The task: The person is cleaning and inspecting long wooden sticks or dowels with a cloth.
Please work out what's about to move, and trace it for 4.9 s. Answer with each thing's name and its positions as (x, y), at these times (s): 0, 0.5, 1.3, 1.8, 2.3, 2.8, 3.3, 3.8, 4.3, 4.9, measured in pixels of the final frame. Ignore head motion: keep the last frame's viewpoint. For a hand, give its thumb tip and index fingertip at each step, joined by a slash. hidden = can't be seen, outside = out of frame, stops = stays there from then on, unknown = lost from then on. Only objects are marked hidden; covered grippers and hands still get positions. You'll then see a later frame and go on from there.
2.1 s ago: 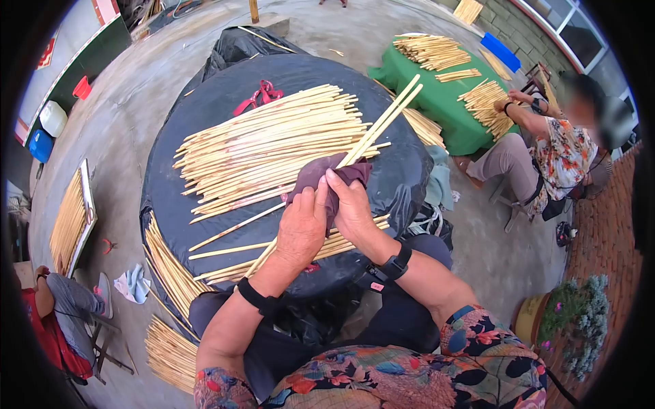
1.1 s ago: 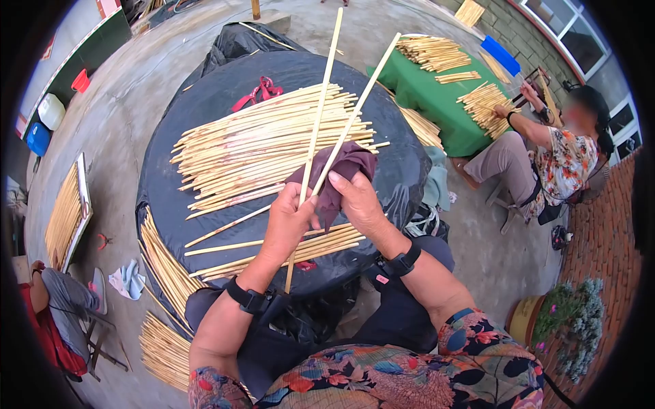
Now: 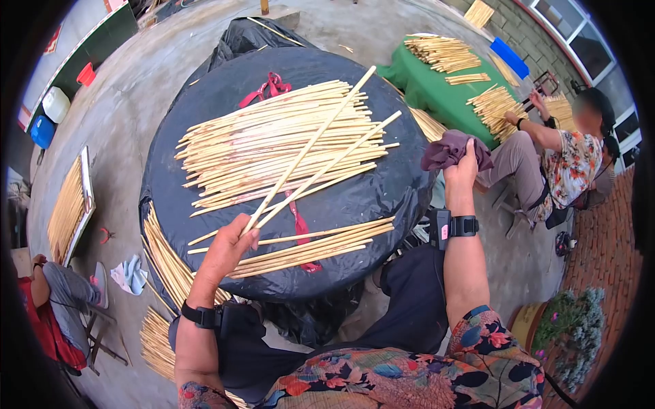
pair of long pale wooden sticks: (299, 178) (310, 162) (343, 185) (313, 188) (327, 190) (335, 188) (349, 200) (335, 225) (324, 177) (360, 212)
purple cloth: (453, 152) (364, 160) (357, 163) (458, 150) (351, 187) (359, 188) (368, 173) (447, 149) (356, 178) (402, 149)
left hand: (258, 230)/(257, 231) (293, 205)/(302, 209) (324, 217)/(326, 224) (274, 233)/(270, 229) (304, 220)/(312, 190) (315, 219)/(335, 186) (329, 232)/(349, 198) (292, 253)/(315, 228) (311, 216)/(317, 217) (330, 249)/(332, 247)
right hand: (471, 136)/(462, 133) (382, 160)/(379, 158) (376, 141)/(372, 136) (468, 135)/(462, 132) (354, 173)/(345, 176) (362, 168)/(352, 169) (389, 150)/(378, 154) (478, 137)/(467, 134) (383, 160)/(360, 159) (435, 128)/(425, 128)

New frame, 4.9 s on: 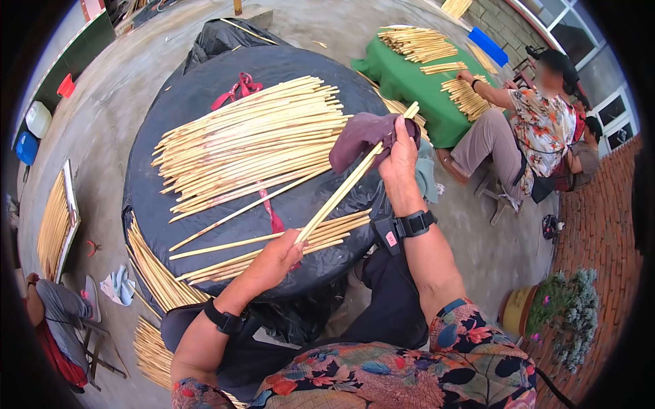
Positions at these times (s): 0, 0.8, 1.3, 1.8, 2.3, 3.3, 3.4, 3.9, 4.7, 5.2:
pair of long pale wooden sticks: (331, 204) (329, 190) (300, 169) (329, 273) (276, 324) (284, 255) (286, 254) (321, 255) (321, 311) (278, 308)
purple cloth: (370, 139) (320, 157) (318, 172) (304, 274) (361, 261) (327, 279) (335, 279) (346, 289) (401, 191) (391, 219)
left hand: (302, 244)/(304, 242) (309, 230)/(314, 235) (248, 237)/(260, 223) (266, 305)/(257, 302) (204, 361)/(201, 351) (285, 314)/(296, 301) (291, 308)/(299, 297) (324, 305)/(324, 303) (286, 368)/(289, 368) (265, 342)/(285, 324)
right hand: (403, 116)/(393, 116) (352, 130)/(339, 132) (294, 190)/(288, 177) (293, 297)/(283, 285) (355, 275)/(347, 267) (348, 283)/(343, 279) (349, 288)/(341, 279) (337, 292)/(324, 271) (431, 158)/(424, 156) (433, 187)/(405, 176)

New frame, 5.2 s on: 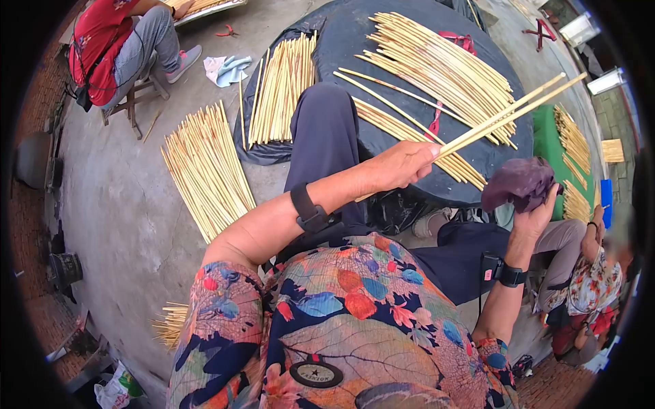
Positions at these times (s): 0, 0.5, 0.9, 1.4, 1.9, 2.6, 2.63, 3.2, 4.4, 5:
pair of long pale wooden sticks: (473, 136) (499, 163) (499, 163) (476, 176) (447, 127) (492, 145) (493, 146) (459, 187) (444, 72) (435, 113)
purple cloth: (519, 184) (495, 190) (446, 166) (499, 162) (545, 192) (472, 182) (475, 181) (537, 169) (476, 178) (508, 177)
left hand: (435, 149)/(442, 160) (475, 180)/(479, 171) (478, 176)/(470, 175) (452, 194)/(447, 197) (409, 185)/(404, 192) (463, 186)/(455, 197) (463, 187)/(455, 197) (403, 203)/(393, 207) (484, 106)/(489, 115) (438, 93)/(438, 99)
right hand: (555, 184)/(545, 167) (505, 185)/(503, 167) (495, 172)/(489, 166) (545, 158)/(543, 156) (568, 184)/(562, 178) (494, 164)/(486, 160) (496, 164)/(487, 160) (580, 180)/(579, 174) (483, 158)/(486, 150) (523, 167)/(526, 158)

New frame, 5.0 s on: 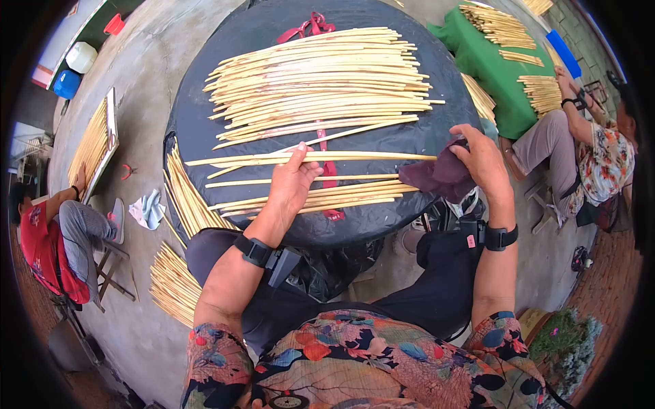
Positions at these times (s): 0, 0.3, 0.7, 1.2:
pair of long pale wooden sticks: (317, 156) (313, 173) (313, 167) (313, 167)
purple cloth: (443, 173) (465, 170) (461, 149) (461, 123)
left hand: (299, 141)/(305, 145) (285, 162)/(290, 167) (303, 174)/(308, 186) (290, 153)/(287, 145)
right hand: (456, 147)/(456, 131) (483, 121)/(486, 116) (474, 101)/(471, 98) (501, 90)/(495, 85)

